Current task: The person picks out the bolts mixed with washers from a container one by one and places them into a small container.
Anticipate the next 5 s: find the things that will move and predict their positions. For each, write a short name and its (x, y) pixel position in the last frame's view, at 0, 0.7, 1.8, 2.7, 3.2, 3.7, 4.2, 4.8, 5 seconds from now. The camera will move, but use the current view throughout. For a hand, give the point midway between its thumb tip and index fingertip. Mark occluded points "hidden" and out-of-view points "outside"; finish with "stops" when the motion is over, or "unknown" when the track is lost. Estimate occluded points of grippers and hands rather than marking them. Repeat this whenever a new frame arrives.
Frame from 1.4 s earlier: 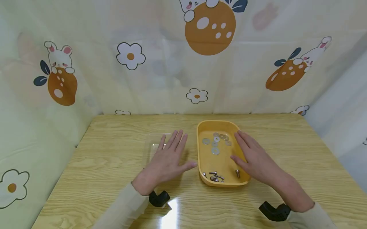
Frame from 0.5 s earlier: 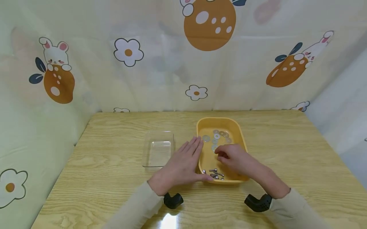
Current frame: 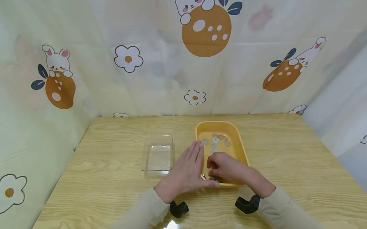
short silver bolt: hidden hidden hidden (216, 166) (214, 161) (213, 158) (209, 153) (200, 150) (198, 151)
right hand: (215, 168) (219, 171) (220, 163) (217, 159) (217, 154) (217, 151) (212, 146) (204, 143) (201, 143)

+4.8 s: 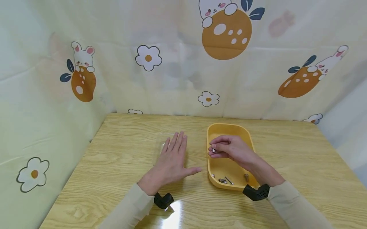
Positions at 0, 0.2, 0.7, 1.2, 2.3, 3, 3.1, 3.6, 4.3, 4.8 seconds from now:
short silver bolt: (213, 151) (211, 151) (201, 150) (189, 147) (169, 151) hidden hidden hidden (169, 155) (169, 155)
left hand: (199, 149) (195, 149) (183, 148) (176, 148) (173, 150) unknown
right hand: (216, 144) (214, 144) (204, 144) (191, 142) (172, 144) (173, 147) (173, 147) (174, 150) (176, 146) (187, 142)

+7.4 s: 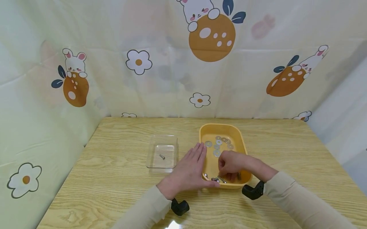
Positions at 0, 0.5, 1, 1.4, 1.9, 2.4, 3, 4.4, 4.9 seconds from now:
long silver bolt: (222, 179) (222, 179) hidden hidden hidden hidden hidden (218, 162) (214, 158)
right hand: (225, 172) (225, 173) (224, 171) (225, 168) (227, 168) (225, 167) (222, 164) (220, 156) (215, 151)

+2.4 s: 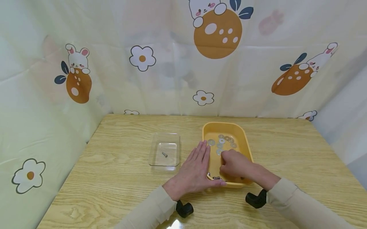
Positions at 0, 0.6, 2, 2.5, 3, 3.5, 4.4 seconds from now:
long silver bolt: hidden hidden (222, 162) (217, 157) (208, 151) (195, 148) (170, 150)
right hand: (229, 166) (225, 163) (223, 155) (218, 150) (210, 144) (198, 142) (173, 144)

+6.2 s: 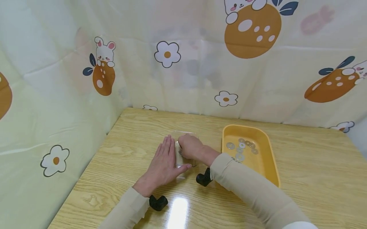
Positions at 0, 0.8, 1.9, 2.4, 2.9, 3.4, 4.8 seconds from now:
right hand: (189, 149) (192, 143) (217, 134) (236, 138) (249, 145) (255, 154) (259, 169)

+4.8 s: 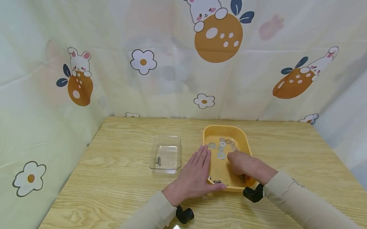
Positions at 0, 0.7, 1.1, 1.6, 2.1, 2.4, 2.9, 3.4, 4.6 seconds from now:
thick silver bolt: (243, 179) hidden hidden hidden (226, 160) (224, 158) (223, 153) (218, 151) (188, 147)
right hand: (238, 164) (236, 163) (237, 163) (234, 162) (229, 159) (228, 156) (226, 150) (222, 148) (194, 144)

